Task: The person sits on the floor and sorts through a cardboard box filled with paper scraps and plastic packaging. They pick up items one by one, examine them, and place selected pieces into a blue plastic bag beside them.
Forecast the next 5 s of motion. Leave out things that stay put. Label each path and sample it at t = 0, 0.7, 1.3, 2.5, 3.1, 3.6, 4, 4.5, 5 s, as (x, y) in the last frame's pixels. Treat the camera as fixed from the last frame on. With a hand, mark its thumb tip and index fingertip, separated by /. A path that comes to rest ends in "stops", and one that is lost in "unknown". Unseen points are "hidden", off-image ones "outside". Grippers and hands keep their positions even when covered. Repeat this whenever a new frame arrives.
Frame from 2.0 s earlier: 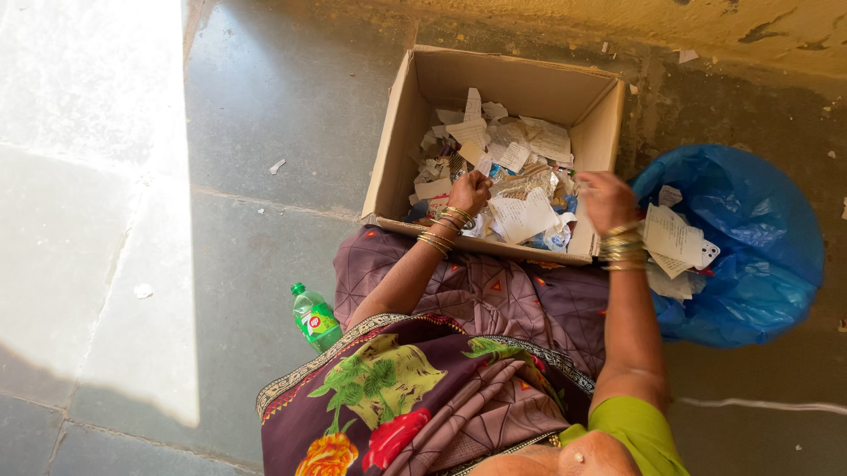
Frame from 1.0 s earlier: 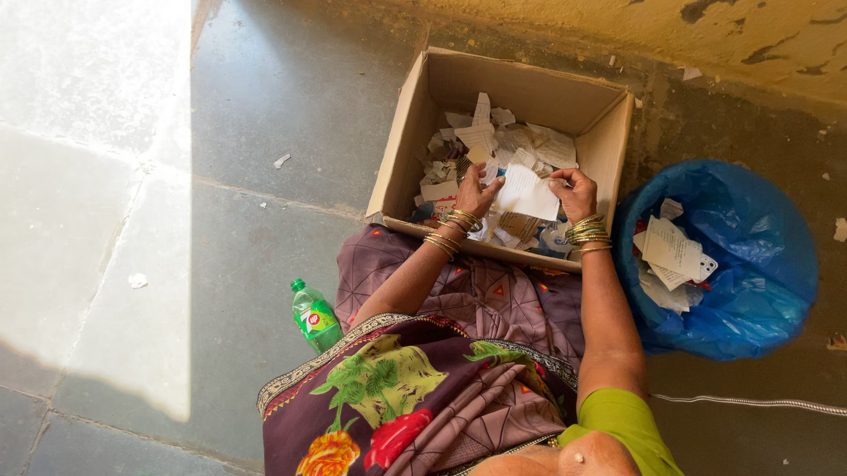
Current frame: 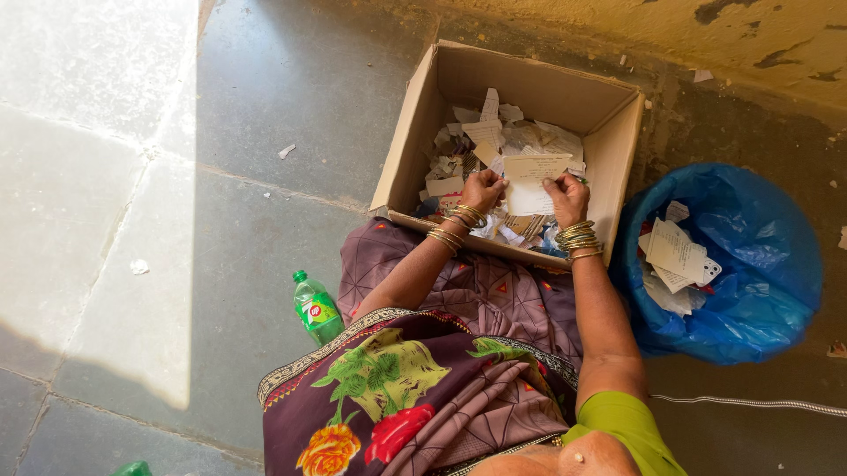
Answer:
cream printed paper piece: (532, 182) (521, 190) (598, 166) (663, 264) stops
square brown cardboard piece: hidden hidden (518, 215) (518, 215) (531, 197) (517, 185) (517, 189) (682, 181) (679, 255)
left hand: (507, 180)/(504, 185) (505, 176)/(507, 176) (490, 178)/(496, 175) (493, 178)/(497, 176) (489, 189)/(501, 165) (507, 181)/(498, 185) (497, 170)/(504, 173) (488, 165)/(492, 166) (488, 165)/(493, 165)
right hand: (544, 178)/(548, 187) (563, 172)/(556, 165) (608, 175)/(607, 177) (519, 230)/(507, 190) (543, 188)/(542, 175) (549, 177)/(543, 171) (521, 195)/(519, 180) (692, 198)/(718, 181) (652, 194)/(653, 181)

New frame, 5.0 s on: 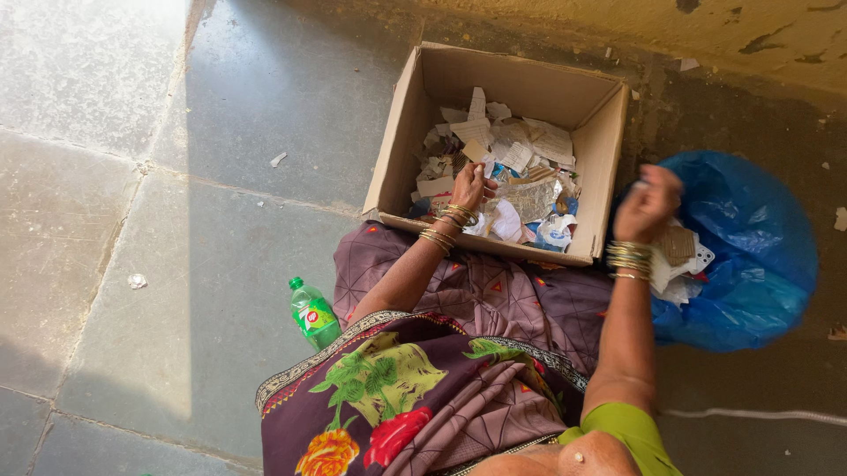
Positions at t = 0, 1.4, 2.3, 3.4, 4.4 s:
green and silver plastic pouch: (531, 198) (505, 175) (504, 180) (700, 196) (685, 248)
left hand: (480, 165)/(486, 165) (494, 178)/(483, 185) (503, 169)/(492, 162) (488, 170)/(489, 180) (483, 172)/(486, 172)
right hand: (644, 186)/(645, 173) (524, 174)/(531, 172) (523, 178)/(523, 167) (728, 195)/(709, 202) (532, 197)/(521, 181)

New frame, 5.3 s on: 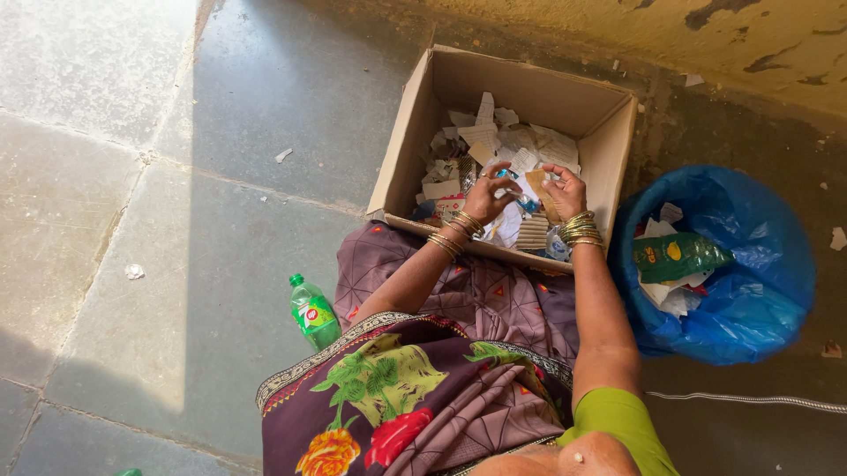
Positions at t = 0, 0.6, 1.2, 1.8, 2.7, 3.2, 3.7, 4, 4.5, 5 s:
plain white paper piece: hidden (506, 169) (673, 181) (669, 240) stops
bubble wrap piece: hidden hidden hidden hidden (526, 136) (520, 183) (520, 174) (524, 181) (520, 178) (519, 172)
left hand: (521, 198)/(521, 188) (499, 178)/(494, 176) (495, 173)/(490, 177) (499, 177)/(496, 179) (502, 216)/(488, 207) (511, 207)/(514, 153) (501, 176)/(497, 183) (510, 182)/(500, 186) (517, 186)/(496, 192) (507, 182)/(492, 190)
right hand: (544, 183)/(544, 168) (512, 187)/(508, 170) (677, 185)/(677, 180) (653, 185)/(662, 174) (531, 157)/(529, 140) (539, 173)/(540, 167) (545, 172)/(542, 170) (526, 185)/(528, 175) (528, 177)/(526, 180) (538, 168)/(536, 181)

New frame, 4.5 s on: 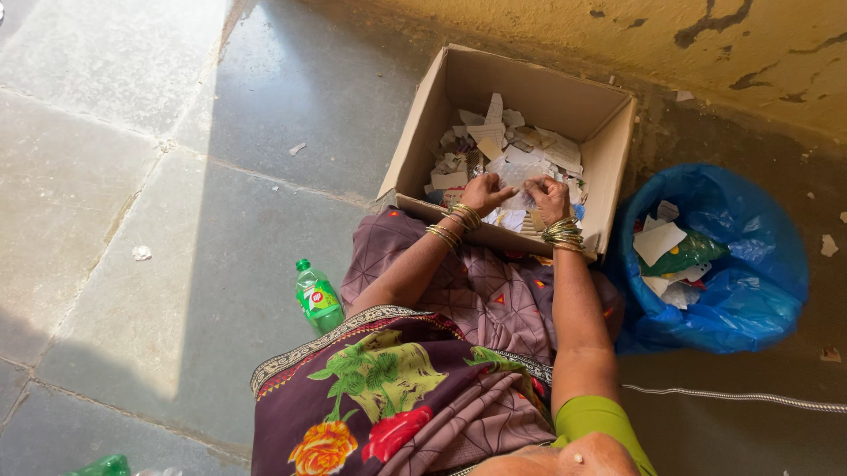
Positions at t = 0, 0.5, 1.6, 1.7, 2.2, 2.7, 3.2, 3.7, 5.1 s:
brown cardboard strip: (534, 206) (534, 206) (534, 206) (534, 206) (534, 206) (532, 193) (530, 181) (510, 180) hidden
bubble wrap piece: (519, 181) (518, 175) (607, 173) (674, 185) (695, 251) stops
left hand: (515, 189)/(494, 194) (506, 184)/(491, 192) (493, 185)/(488, 188) (491, 185)/(486, 188) (488, 191)/(485, 191) (490, 187)/(481, 190) (492, 188)/(485, 180) (500, 185)/(504, 177) (484, 194)/(483, 192)
right hand: (526, 181)/(525, 184) (537, 172)/(534, 185) (626, 188)/(631, 172) (683, 216)/(698, 194) (629, 196)/(627, 180) (513, 212)/(532, 185) (532, 175)/(533, 170) (522, 176)/(513, 168) (620, 184)/(619, 167)

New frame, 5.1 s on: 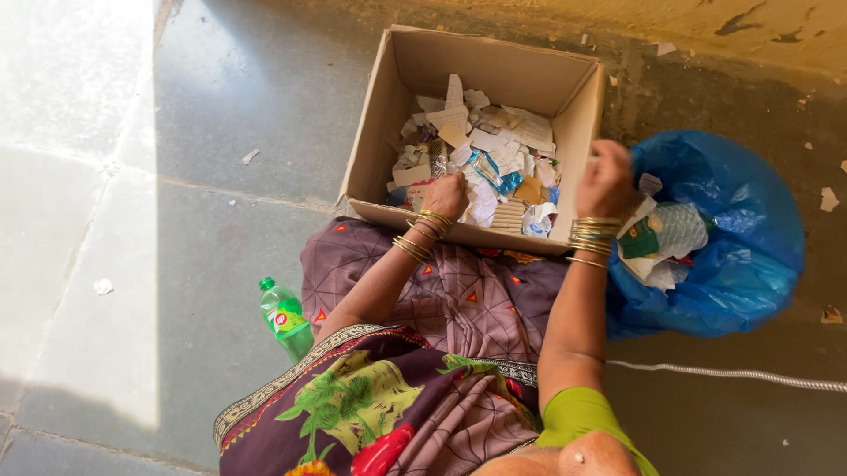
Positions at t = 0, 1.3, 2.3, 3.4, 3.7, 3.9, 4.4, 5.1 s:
small blue wrapper: (484, 168) (487, 177) (483, 169) (490, 180) (554, 163) (638, 183) (656, 250) (656, 250)
left hand: (461, 189)/(459, 186) (469, 178)/(470, 175) (454, 157)/(457, 174) (475, 189)/(466, 190) (472, 195)/(462, 195) (466, 192)/(460, 192) (461, 195)/(460, 193) (468, 193)/(460, 190)
right hand: (598, 165)/(596, 148) (507, 173)/(500, 169) (488, 175)/(484, 170) (502, 168)/(508, 179) (570, 161)/(566, 160) (654, 193)/(655, 181) (545, 168)/(537, 153) (529, 159)/(531, 156)

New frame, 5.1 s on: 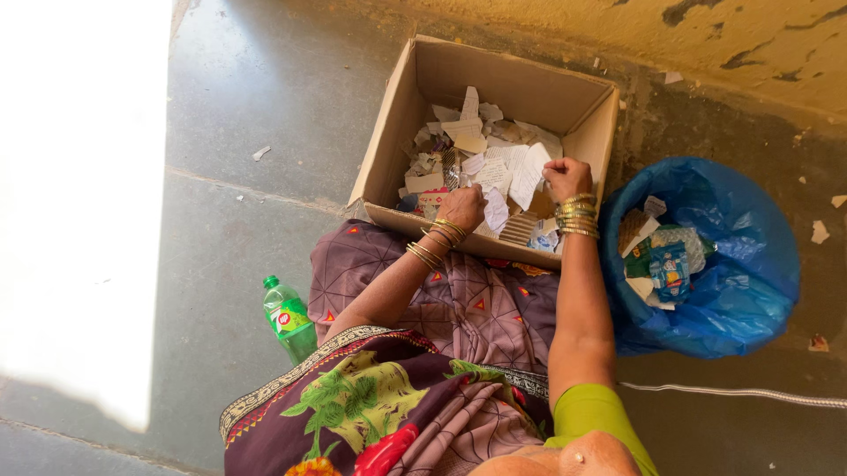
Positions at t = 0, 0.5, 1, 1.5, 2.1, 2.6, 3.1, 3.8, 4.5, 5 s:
torn printed paper piece: (528, 175) (516, 178) (501, 172) (510, 176) (489, 187) (535, 171) (636, 240) stops
long printed paper piece: hidden hidden hidden hidden hidden hidden (519, 173) (519, 173) (516, 174) (490, 183)
left hand: (485, 201)/(477, 197) (489, 210)/(482, 179) (486, 208)/(475, 193) (489, 217)/(487, 172) (474, 174)/(468, 193) (471, 168)/(467, 197) (477, 174)/(471, 193) (471, 201)/(467, 199) (484, 216)/(478, 174) (472, 177)/(464, 188)
right hand: (546, 172)/(548, 169) (537, 185)/(533, 172) (508, 203)/(514, 160) (540, 182)/(538, 164) (515, 192)/(522, 154) (554, 176)/(555, 172) (685, 232)/(708, 226) (520, 172)/(521, 148) (547, 168)/(538, 163) (530, 192)/(538, 161)

